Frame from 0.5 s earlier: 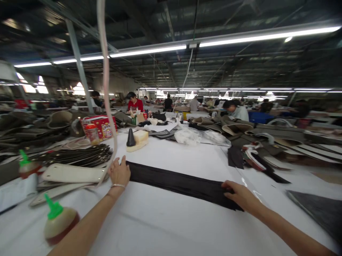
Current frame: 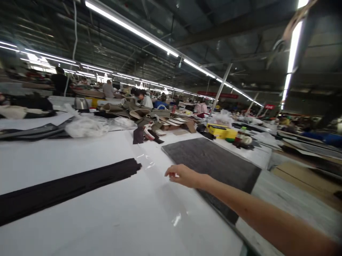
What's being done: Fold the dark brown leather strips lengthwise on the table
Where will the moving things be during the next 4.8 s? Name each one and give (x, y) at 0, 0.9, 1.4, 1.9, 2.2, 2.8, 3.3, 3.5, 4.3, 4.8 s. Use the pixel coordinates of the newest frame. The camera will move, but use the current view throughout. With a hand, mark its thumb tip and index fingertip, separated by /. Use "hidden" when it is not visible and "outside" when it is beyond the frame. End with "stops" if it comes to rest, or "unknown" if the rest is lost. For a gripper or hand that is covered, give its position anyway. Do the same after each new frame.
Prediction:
dark brown leather strip: (248, 186) (274, 190) (277, 183) (327, 166) (328, 152) (310, 161) (304, 113) (301, 159) hidden hidden
right hand: (172, 179)/(167, 178) (239, 213)/(237, 218) (267, 191)/(261, 191) outside outside (336, 117)/(330, 120) outside/(337, 102) (278, 143)/(268, 145) outside unknown

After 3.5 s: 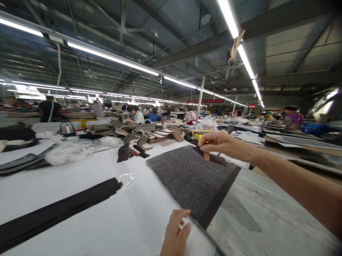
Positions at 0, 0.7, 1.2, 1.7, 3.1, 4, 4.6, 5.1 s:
dark brown leather strip: (215, 159) outside hidden hidden hidden hidden hidden hidden
left hand: (186, 226)/(190, 214) outside unknown
right hand: (199, 149)/(200, 150) outside unknown

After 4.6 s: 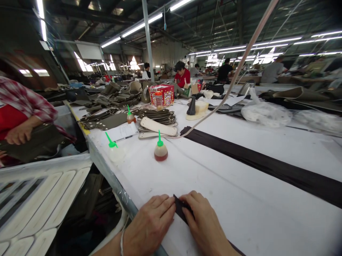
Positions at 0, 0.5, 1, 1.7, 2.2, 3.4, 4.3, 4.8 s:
dark brown leather strip: (183, 211) (236, 250) (237, 249) (234, 245) outside (199, 224) (216, 238) (197, 219)
left hand: (172, 216)/(179, 207) (171, 215)/(179, 206) (171, 214)/(179, 206) (168, 212)/(177, 204) (169, 213)/(178, 209) (180, 217)/(190, 210) (211, 249)/(214, 226) (221, 250)/(236, 238)
right hand: (189, 208)/(179, 202) (189, 212)/(177, 202) (189, 213)/(177, 199) (189, 215)/(174, 196) (198, 217)/(184, 210) (218, 237)/(209, 233) (232, 251)/(227, 251) (232, 251)/(228, 255)

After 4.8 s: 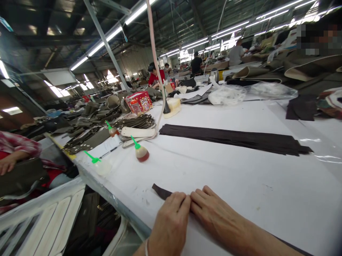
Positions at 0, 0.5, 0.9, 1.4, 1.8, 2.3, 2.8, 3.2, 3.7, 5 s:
dark brown leather strip: (167, 195) (265, 231) (200, 211) (214, 219) (232, 227) (255, 239) (278, 249) (282, 252) (280, 254) outside
left hand: (181, 208)/(192, 197) (182, 211)/(191, 199) (181, 213)/(194, 202) (179, 215)/(198, 204) (187, 214)/(206, 205) (221, 235)/(238, 222) (223, 232)/(248, 226) (219, 233)/(248, 227) (239, 234)/(259, 227) (259, 251)/outside
right hand: (196, 209)/(192, 212) (202, 210)/(195, 211) (217, 217)/(208, 218) (238, 226)/(229, 230) (254, 235)/(246, 238) (275, 246)/(267, 246) outside outside outside outside

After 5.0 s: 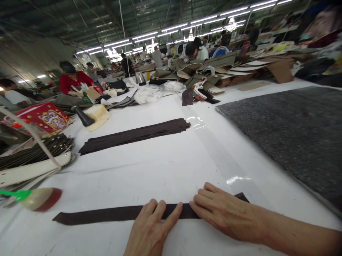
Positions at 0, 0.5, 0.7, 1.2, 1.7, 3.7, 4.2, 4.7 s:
dark brown leather strip: (169, 211) (139, 212) (155, 213) (146, 213) (149, 213) (168, 211) (147, 204) (115, 209)
left hand: (158, 220)/(181, 203) (163, 216)/(184, 204) (182, 223)/(202, 206) (184, 223)/(202, 202) (187, 221)/(210, 203) (214, 219)/(213, 217) (139, 215)/(135, 198) (110, 232)/(110, 213)
right hand: (201, 209)/(198, 212) (216, 211)/(209, 213) (216, 211)/(209, 211) (223, 213)/(219, 214) (235, 213)/(228, 213) unknown

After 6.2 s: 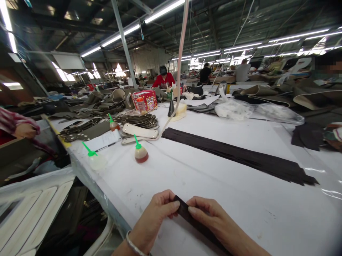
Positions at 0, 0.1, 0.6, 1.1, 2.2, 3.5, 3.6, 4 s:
dark brown leather strip: (206, 233) (205, 233) (195, 229) (205, 240) (238, 171) (235, 155) (236, 154) (233, 152)
left hand: (183, 205)/(179, 209) (182, 205)/(179, 209) (182, 199)/(178, 211) (185, 199)/(178, 210) (179, 135)/(177, 137) (219, 151)/(222, 146) (220, 150)/(222, 144) (214, 144)/(215, 140)

